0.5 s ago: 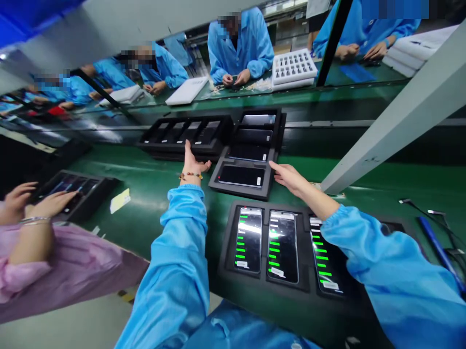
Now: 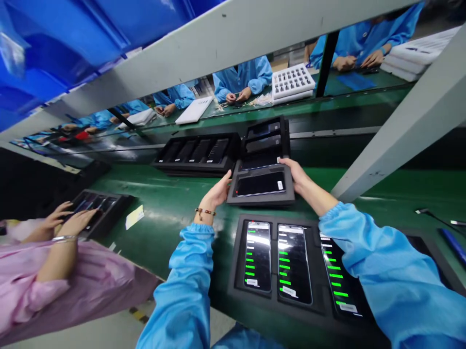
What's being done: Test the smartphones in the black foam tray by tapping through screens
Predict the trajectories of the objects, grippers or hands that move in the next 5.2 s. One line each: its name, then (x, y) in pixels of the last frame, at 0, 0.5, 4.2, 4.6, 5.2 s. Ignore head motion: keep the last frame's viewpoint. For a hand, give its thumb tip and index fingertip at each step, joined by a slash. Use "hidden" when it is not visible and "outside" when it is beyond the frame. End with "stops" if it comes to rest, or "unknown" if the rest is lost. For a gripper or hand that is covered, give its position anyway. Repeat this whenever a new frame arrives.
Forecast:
black foam tray of switched-off phones: (263, 161) (257, 136) hidden (236, 157) (236, 157)
black foam tray with lit phones: (324, 271) (324, 271) (324, 271) (323, 261) (325, 258)
left hand: (231, 171)/(241, 179) (216, 155)/(225, 153) unknown

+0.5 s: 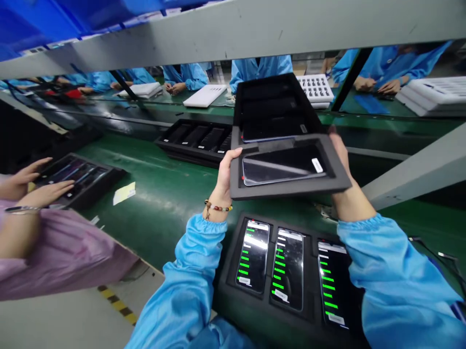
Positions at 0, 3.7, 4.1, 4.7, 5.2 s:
black foam tray of switched-off phones: (280, 136) hidden (251, 153) stops
right hand: (327, 124)/(306, 135) (418, 302)/(406, 278) (418, 337)/(419, 300) (353, 291)/(334, 268) (365, 287)/(347, 263)

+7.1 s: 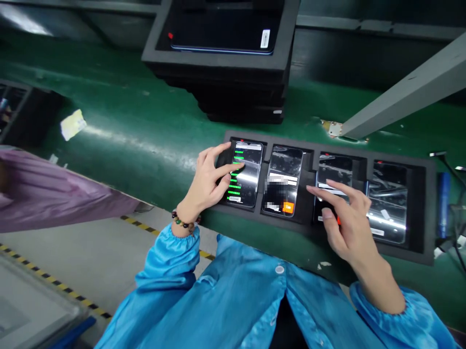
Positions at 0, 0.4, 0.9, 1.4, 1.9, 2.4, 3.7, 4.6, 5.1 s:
smartphone with lit test screen: (244, 174) (244, 174) (244, 174) (244, 174) (244, 174) (244, 174) (248, 174) (253, 181) (266, 187)
left hand: (230, 173)/(243, 165) (230, 178)/(241, 171) (232, 189)/(243, 187) (230, 184)/(243, 175) (231, 190)/(242, 188) (227, 179)/(239, 175) (240, 154)/(240, 144) (229, 137)/(233, 150) (281, 162)/(272, 155)
right hand: (325, 209)/(311, 189) (326, 209)/(313, 189) (335, 205)/(323, 187) (339, 200)/(326, 185) (332, 198)/(320, 179) (318, 202)/(306, 183) (356, 167)/(349, 156) (335, 163)/(343, 156) (366, 159)/(357, 160)

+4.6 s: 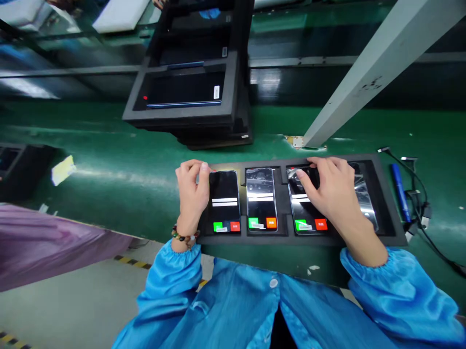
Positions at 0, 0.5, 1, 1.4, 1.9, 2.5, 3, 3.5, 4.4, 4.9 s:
smartphone with lit test screen: (225, 202) (228, 192) stops
left hand: (204, 166)/(212, 174) (253, 179)/(247, 174) (288, 185)/(275, 180) (287, 185)/(269, 179) (256, 190)/(259, 175) (220, 223)/(205, 193) (213, 192)/(210, 174) (216, 191)/(216, 176) (245, 189)/(231, 159) (238, 177)/(238, 154)
right hand: (299, 172)/(307, 165) (319, 166)/(317, 167) (314, 168)/(313, 166) (317, 167)/(314, 164) (327, 226)/(313, 215) (310, 231)/(294, 215) (330, 219)/(318, 201) (315, 220)/(303, 202) (324, 195)/(321, 178) (321, 191)/(319, 180)

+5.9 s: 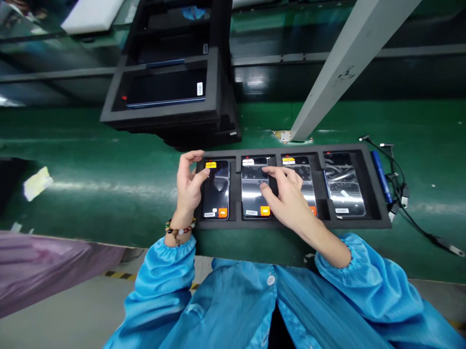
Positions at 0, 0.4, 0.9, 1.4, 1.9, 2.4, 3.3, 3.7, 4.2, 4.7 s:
left hand: (206, 170)/(201, 154) (203, 171)/(199, 156) (202, 170)/(198, 156) (201, 174)/(201, 165) (207, 187)/(210, 179) (210, 190)/(216, 187) (241, 191)/(250, 180) (230, 190)/(240, 176) (208, 197)/(198, 178) (210, 203)/(196, 172)
right hand: (264, 183)/(261, 173) (267, 187)/(266, 171) (308, 183)/(310, 171) (330, 191)/(325, 173) (322, 204)/(310, 191) (321, 203)/(309, 192) (320, 202)/(309, 188) (316, 208)/(303, 199) (291, 209)/(276, 197) (320, 203)/(305, 188)

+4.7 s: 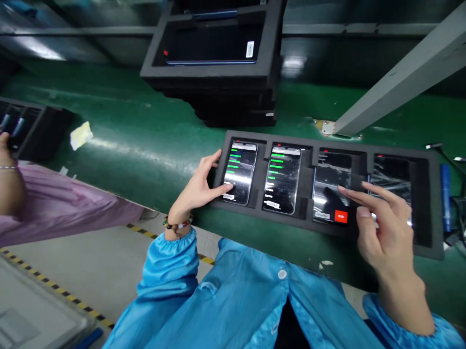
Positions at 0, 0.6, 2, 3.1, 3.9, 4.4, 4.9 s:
left hand: (232, 184)/(222, 150) (231, 169)/(225, 146) (227, 162)/(228, 151) (232, 164)/(238, 155) (222, 168)/(232, 169) (224, 171)/(237, 166) (227, 172)/(239, 166)
right hand: (359, 211)/(344, 191) (368, 205)/(360, 185) (363, 199)/(354, 184) (354, 199)/(347, 182) (352, 202)/(342, 185) (309, 202)/(295, 185) (305, 197)/(292, 180)

